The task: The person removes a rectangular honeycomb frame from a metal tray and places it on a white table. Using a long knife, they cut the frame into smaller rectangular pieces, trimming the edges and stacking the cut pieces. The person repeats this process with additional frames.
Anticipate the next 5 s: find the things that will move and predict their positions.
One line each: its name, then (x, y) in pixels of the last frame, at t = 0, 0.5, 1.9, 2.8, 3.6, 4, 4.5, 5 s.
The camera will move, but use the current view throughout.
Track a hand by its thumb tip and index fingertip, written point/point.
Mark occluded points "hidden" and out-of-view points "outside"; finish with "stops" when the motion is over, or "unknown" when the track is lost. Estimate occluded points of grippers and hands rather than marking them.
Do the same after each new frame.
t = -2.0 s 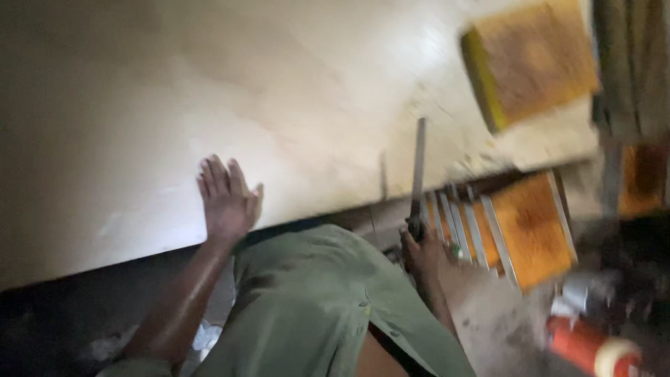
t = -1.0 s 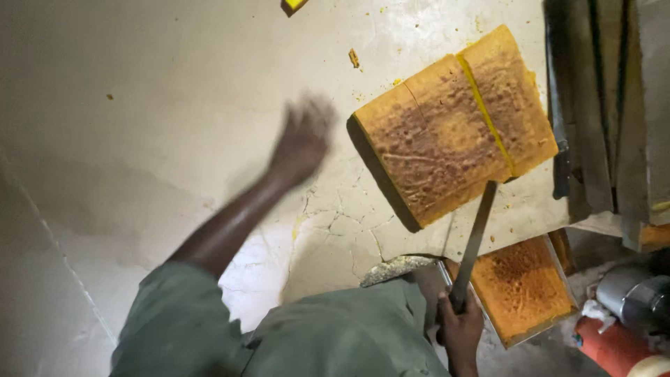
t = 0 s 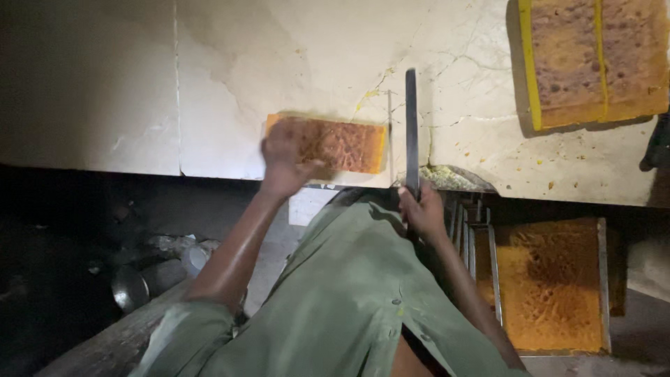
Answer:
long knife: (411, 131) (374, 160) (415, 181) (327, 39) (322, 108) (322, 156) (352, 135) (430, 30)
rectangular golden-brown cake strip: (326, 145) (297, 147) (292, 135) (303, 95) (290, 94) (288, 99) (290, 64) outside
left hand: (319, 162)/(298, 120) (345, 176)/(351, 123) (349, 149)/(360, 132) (278, 146)/(278, 111) (303, 150)/(299, 113) (303, 146)/(299, 110) (298, 128)/(317, 118) (299, 7)/outside
right hand: (402, 191)/(403, 187) (375, 227)/(382, 212) (393, 240)/(414, 233) (314, 101)/(336, 81) (314, 166)/(325, 149) (313, 224)/(327, 209) (340, 192)/(353, 183) (458, 81)/(455, 79)

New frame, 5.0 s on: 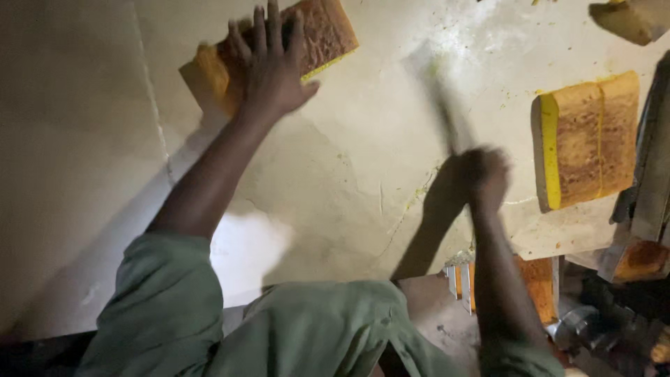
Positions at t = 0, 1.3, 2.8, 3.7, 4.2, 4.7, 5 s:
long knife: (445, 105) (415, 198) (409, 242) (401, 215) (397, 201) (394, 206) (399, 254)
rectangular golden-brown cake strip: (288, 47) (358, 248) (359, 242) (362, 242) stops
left hand: (314, 87)/(297, 14) (413, 249)/(409, 224) (406, 242)/(400, 212) (400, 241)/(393, 210) (395, 237)/(389, 210) (393, 239)/(384, 209) (390, 244)/(382, 214)
right hand: (480, 161)/(474, 156) (415, 266)/(427, 243) (404, 312)/(420, 279) (392, 293)/(411, 260) (386, 275)/(403, 246) (383, 278)/(402, 247) (392, 328)/(409, 290)

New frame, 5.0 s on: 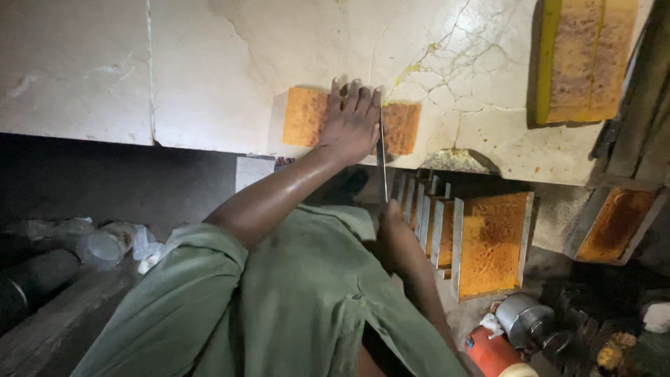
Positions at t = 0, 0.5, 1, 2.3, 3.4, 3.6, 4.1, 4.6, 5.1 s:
long knife: (382, 152) (378, 143) (373, 116) (363, 143) (357, 149) (351, 99) (348, 113) (345, 134) (334, 139)
left hand: (376, 128)/(374, 90) (372, 127)/(369, 89) (367, 124)/(365, 86) (357, 123)/(351, 87) (347, 123)/(342, 85) (345, 119)/(340, 82) (342, 121)/(335, 83) (337, 123)/(331, 83) (330, 117)/(325, 79)
right hand: (361, 227)/(385, 195) (359, 214)/(369, 190) (357, 199)/(383, 161) (355, 204)/(367, 210) (352, 209)/(358, 194) (333, 184)/(358, 149) (332, 198)/(357, 162) (339, 200)/(352, 185) (319, 214)/(342, 169)

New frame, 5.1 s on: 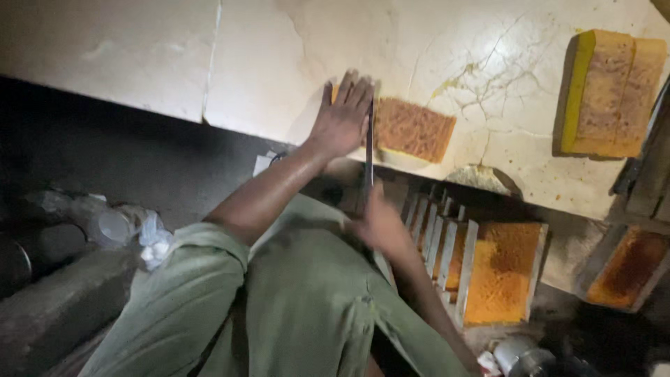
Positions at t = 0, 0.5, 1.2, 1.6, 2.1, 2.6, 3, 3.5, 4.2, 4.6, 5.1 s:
long knife: (370, 141) (374, 85) (364, 143) (369, 78) (365, 91) (357, 113) (349, 148) (350, 105) (349, 89) (342, 133) (393, 86)
left hand: (368, 120)/(369, 85) (365, 118)/(367, 81) (359, 119)/(364, 83) (354, 117)/(360, 81) (352, 115)/(354, 76) (350, 118)/(354, 79) (348, 116)/(351, 78) (342, 111)/(347, 75) (334, 108)/(337, 76) (335, 111)/(342, 78) (325, 107)/(326, 71)
right hand: (345, 212)/(373, 171) (345, 174)/(376, 144) (337, 202)/(367, 173) (339, 166)/(367, 139) (338, 170)/(364, 144) (339, 186)/(355, 164) (312, 219)/(343, 176) (325, 188)/(351, 163) (323, 165)/(350, 138) (319, 197)/(343, 176) (344, 167)/(364, 153)

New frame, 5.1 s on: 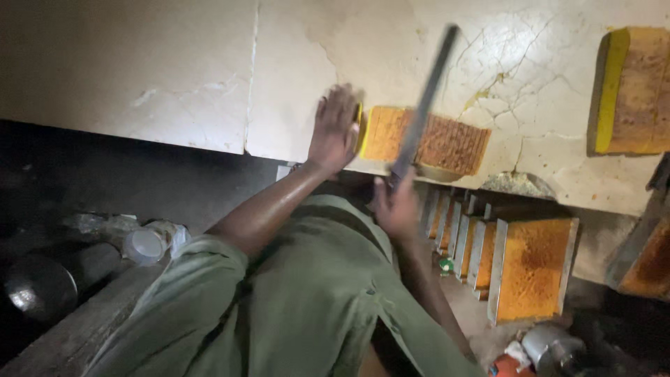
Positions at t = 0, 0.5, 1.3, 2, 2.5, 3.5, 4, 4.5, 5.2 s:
long knife: (425, 103) (525, 133) outside outside outside (645, 166) (577, 89) (478, 141) (456, 106)
rectangular golden-brown cake strip: (427, 140) (427, 140) outside hidden hidden hidden hidden hidden hidden
rectangular golden-brown cake strip: (628, 91) (628, 91) (628, 91) (628, 91) (628, 91) (628, 91) (495, 112) (426, 127) (395, 137)
yellow cake end slice: (360, 128) (363, 17) outside outside outside outside hidden hidden hidden
left hand: (359, 127)/(358, 93) (389, 51)/(383, 11) outside outside (276, 71)/(261, 22) outside (463, 90)/(462, 54) (446, 163)/(463, 111) (444, 153)/(450, 122)
right hand: (380, 184)/(398, 169) (479, 196)/(491, 190) outside outside (518, 285)/(562, 292) (589, 190)/(600, 187) (533, 147)/(538, 140) (463, 195)/(466, 184) (439, 178)/(455, 160)

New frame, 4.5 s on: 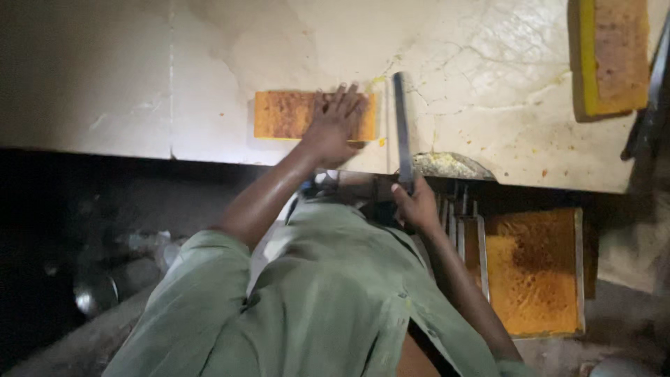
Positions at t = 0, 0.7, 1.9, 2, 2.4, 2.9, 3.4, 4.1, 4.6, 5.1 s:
long knife: (402, 128) (373, 96) (370, 109) (361, 92) (365, 132) (363, 150) (361, 161) (360, 129) (351, 142) (351, 151)
rectangular golden-brown cake strip: (314, 116) (299, 131) (295, 128) (295, 128) (299, 132) stops
left hand: (362, 152)/(364, 98) (359, 142)/(360, 111) (351, 136)/(350, 101) (352, 134)/(353, 100) (354, 140)/(353, 106) (352, 139)/(350, 105) (348, 135)/(345, 102) (345, 135)/(342, 101) (342, 134)/(338, 100) (337, 134)/(334, 99)
right hand: (395, 185)/(401, 174) (370, 170)/(384, 150) (363, 184)/(379, 162) (351, 161)/(369, 144) (356, 201)/(374, 176) (349, 228)/(372, 194) (347, 233)/(363, 201) (345, 205)/(367, 173) (340, 207)/(360, 187) (332, 232)/(352, 206)

